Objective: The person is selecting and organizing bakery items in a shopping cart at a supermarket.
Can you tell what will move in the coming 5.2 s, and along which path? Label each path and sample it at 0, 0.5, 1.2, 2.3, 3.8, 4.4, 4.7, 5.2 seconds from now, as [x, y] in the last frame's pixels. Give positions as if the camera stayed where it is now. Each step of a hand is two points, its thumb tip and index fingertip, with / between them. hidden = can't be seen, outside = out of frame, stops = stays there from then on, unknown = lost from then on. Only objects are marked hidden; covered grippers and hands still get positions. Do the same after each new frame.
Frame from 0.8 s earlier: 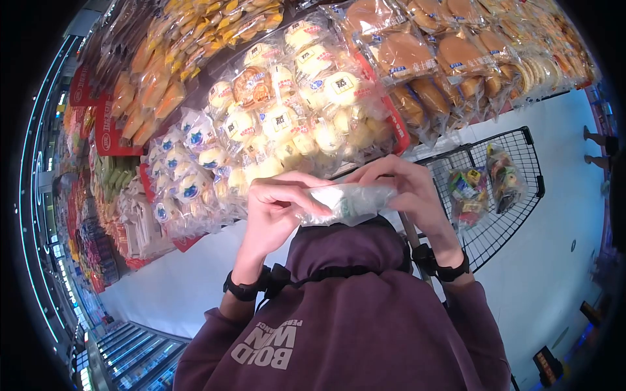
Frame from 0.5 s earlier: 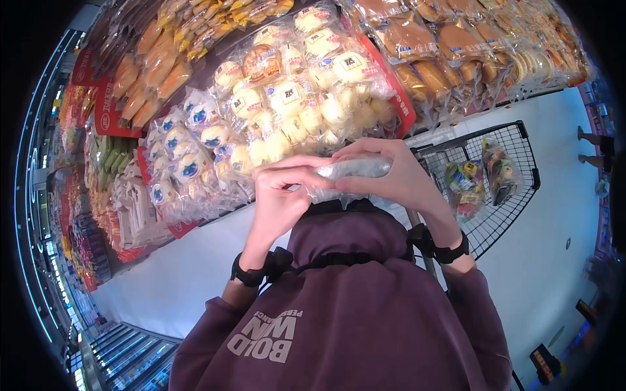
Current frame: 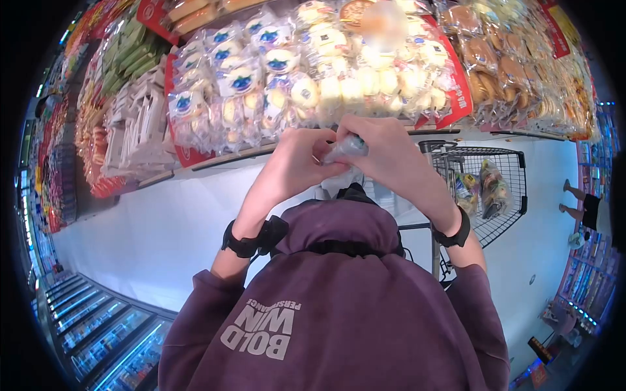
roll of clear plastic bags: [344, 151] [306, 188] [490, 179] hidden hidden hidden hidden hidden
round brown pastry in clear wrapper: [355, 13] hidden hidden hidden [383, 1] [382, 3] [364, 4] [358, 16]
black wire shopping cart: [476, 195] [476, 195] [476, 195] [488, 183] [451, 161] stops
left hand: [342, 168]/[336, 148] [306, 176]/[321, 163] [437, 194]/[447, 182] [431, 193]/[444, 189] [320, 58]/[324, 38] [321, 40]/[324, 26] [281, 63]/[279, 48] [280, 54]/[275, 51]
right hand: [345, 156]/[344, 138] [309, 207]/[298, 173] [493, 177]/[495, 177] [443, 173]/[442, 172] [382, 9]/outside [382, 12]/outside [363, 12]/outside [356, 25]/outside

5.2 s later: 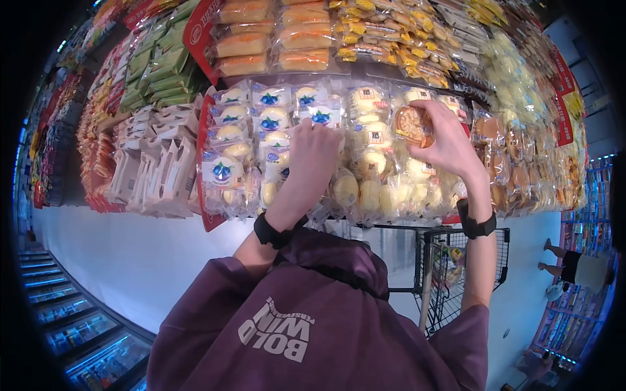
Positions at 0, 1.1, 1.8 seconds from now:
round brown pastry in clear wrapper: [413, 125] [444, 178] [534, 233]
black wire shopping cart: [455, 271] [467, 270] [506, 270]
left hand: [333, 147]/[328, 140] [444, 182]/[438, 163] [535, 239]/[533, 220]
right hand: [415, 144]/[417, 105] [422, 279]/[430, 282] [459, 281]/[466, 277]

